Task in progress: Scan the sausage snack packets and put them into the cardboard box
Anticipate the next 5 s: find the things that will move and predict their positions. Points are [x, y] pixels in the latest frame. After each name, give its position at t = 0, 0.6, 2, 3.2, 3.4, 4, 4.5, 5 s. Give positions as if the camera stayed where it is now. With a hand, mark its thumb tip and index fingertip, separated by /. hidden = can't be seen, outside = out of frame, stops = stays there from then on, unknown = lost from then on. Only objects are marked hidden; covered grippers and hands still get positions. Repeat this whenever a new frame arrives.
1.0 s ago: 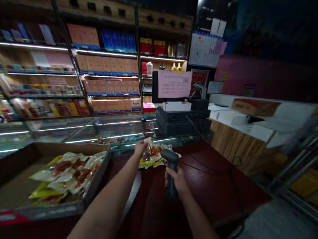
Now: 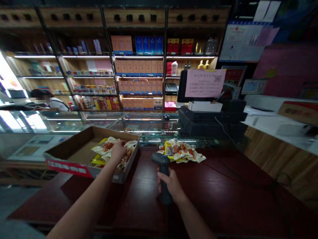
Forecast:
dark gray barcode scanner: [163, 173] [149, 178] [151, 169] [183, 169] [178, 170] [160, 174] [157, 170] [152, 168]
clear sausage snack packet: [130, 150] hidden [126, 152] [152, 150] [156, 150] stops
clear sausage snack packet: hidden hidden hidden hidden hidden [110, 143] [121, 146] [128, 152]
right hand: [157, 172]/[159, 170] [143, 177]/[145, 175] [144, 169]/[146, 167] [177, 167]/[177, 166] [173, 168]/[173, 166] [154, 172]/[156, 170] [150, 171]/[152, 168] [146, 167]/[147, 166]

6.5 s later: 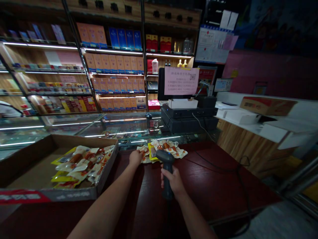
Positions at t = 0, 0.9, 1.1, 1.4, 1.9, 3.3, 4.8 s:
dark gray barcode scanner: [167, 169] [146, 178] [141, 180] [137, 183] [133, 183] [158, 174] [137, 185]
clear sausage snack packet: hidden [88, 159] [88, 157] [88, 154] [97, 148] [135, 147] [138, 151]
left hand: [142, 152]/[141, 154] [89, 158]/[83, 161] unknown
right hand: [161, 167]/[162, 166] [138, 177]/[141, 174] [133, 180]/[136, 177] [128, 183]/[133, 180] [124, 185]/[129, 182] [151, 172]/[154, 170] [128, 187]/[132, 183]

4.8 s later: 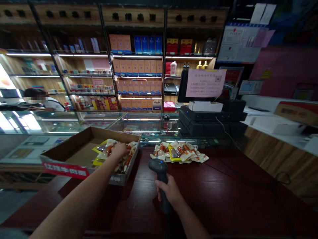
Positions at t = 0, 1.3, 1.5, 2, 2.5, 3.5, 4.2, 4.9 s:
dark gray barcode scanner: [162, 180] [155, 171] [168, 168] [186, 163] [184, 164] [176, 171] [173, 172] [172, 186]
clear sausage snack packet: [127, 149] [128, 157] [130, 150] [164, 148] [163, 151] stops
clear sausage snack packet: hidden hidden hidden hidden [112, 149] [122, 142] [147, 161] [146, 162]
left hand: [128, 149]/[125, 148] [128, 162]/[126, 158] [133, 154]/[130, 149] [165, 152]/[164, 148] [158, 148]/[156, 143] [118, 138]/[121, 138] [147, 163]/[145, 158] [147, 162]/[147, 157]
right hand: [155, 180]/[157, 177] [149, 172]/[150, 169] [163, 167]/[162, 165] [184, 162]/[180, 161] [183, 162]/[179, 162] [176, 168]/[170, 167] [170, 169]/[166, 168] [166, 183]/[166, 183]

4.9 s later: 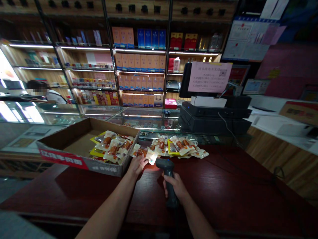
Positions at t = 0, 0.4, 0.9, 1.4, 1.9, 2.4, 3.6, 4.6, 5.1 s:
dark gray barcode scanner: [169, 179] [173, 174] [194, 158] [192, 158] [181, 162] [167, 160] [166, 162] [202, 162] [181, 157]
clear sausage snack packet: [144, 154] [144, 154] [163, 143] [168, 141] [161, 145] hidden hidden hidden hidden
clear sausage snack packet: hidden hidden hidden hidden [112, 141] [119, 136] [143, 157] [170, 140] hidden
left hand: [145, 154]/[145, 150] [145, 154]/[145, 153] [162, 145]/[161, 142] [166, 139]/[165, 137] [122, 143]/[117, 141] [126, 142]/[122, 142] [145, 160]/[144, 157] [174, 144]/[172, 143] [156, 138]/[156, 136]
right hand: [163, 175]/[163, 175] [168, 170]/[167, 169] [193, 157]/[188, 156] [192, 157]/[187, 155] [179, 160]/[174, 157] [165, 159]/[161, 158] [161, 163]/[160, 161] [197, 158]/[194, 156] [176, 154]/[176, 156]

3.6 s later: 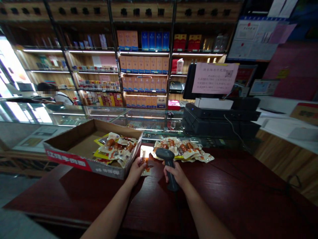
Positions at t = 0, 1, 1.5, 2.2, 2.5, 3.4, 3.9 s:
dark gray barcode scanner: [169, 166] [208, 167] [185, 162] [170, 165] [170, 164] [167, 167] [168, 167]
clear sausage snack packet: [146, 159] [174, 143] hidden hidden hidden hidden hidden
clear sausage snack packet: [111, 141] [111, 141] [111, 141] [113, 138] [131, 135] [145, 160] [146, 160]
left hand: [148, 163]/[147, 160] [178, 147]/[176, 145] [160, 141]/[159, 138] [114, 146]/[110, 144] [134, 138]/[130, 136] [147, 163]/[144, 160] [147, 162]/[144, 159]
right hand: [165, 166]/[164, 165] [203, 163]/[200, 161] [180, 158]/[180, 160] [166, 163]/[164, 162] [167, 164]/[164, 161] [163, 165]/[162, 164] [164, 165]/[163, 163]

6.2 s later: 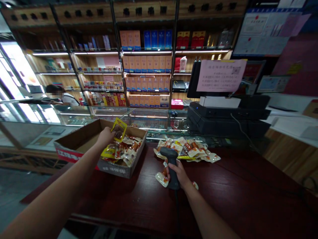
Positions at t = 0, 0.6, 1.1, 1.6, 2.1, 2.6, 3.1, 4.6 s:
dark gray barcode scanner: [172, 166] [169, 170] [169, 171] [183, 159] [204, 154] [190, 156] [175, 166] [170, 171]
yellow snack packet: hidden [149, 148] [150, 150] [159, 146] [179, 144] stops
clear sausage snack packet: hidden hidden hidden hidden hidden [120, 148] hidden [145, 156]
right hand: [168, 163]/[167, 162] [165, 170]/[164, 167] [163, 171]/[163, 170] [181, 156]/[179, 159] [202, 150]/[201, 152] [188, 154]/[187, 156] [172, 164]/[169, 162] [167, 172]/[162, 168]

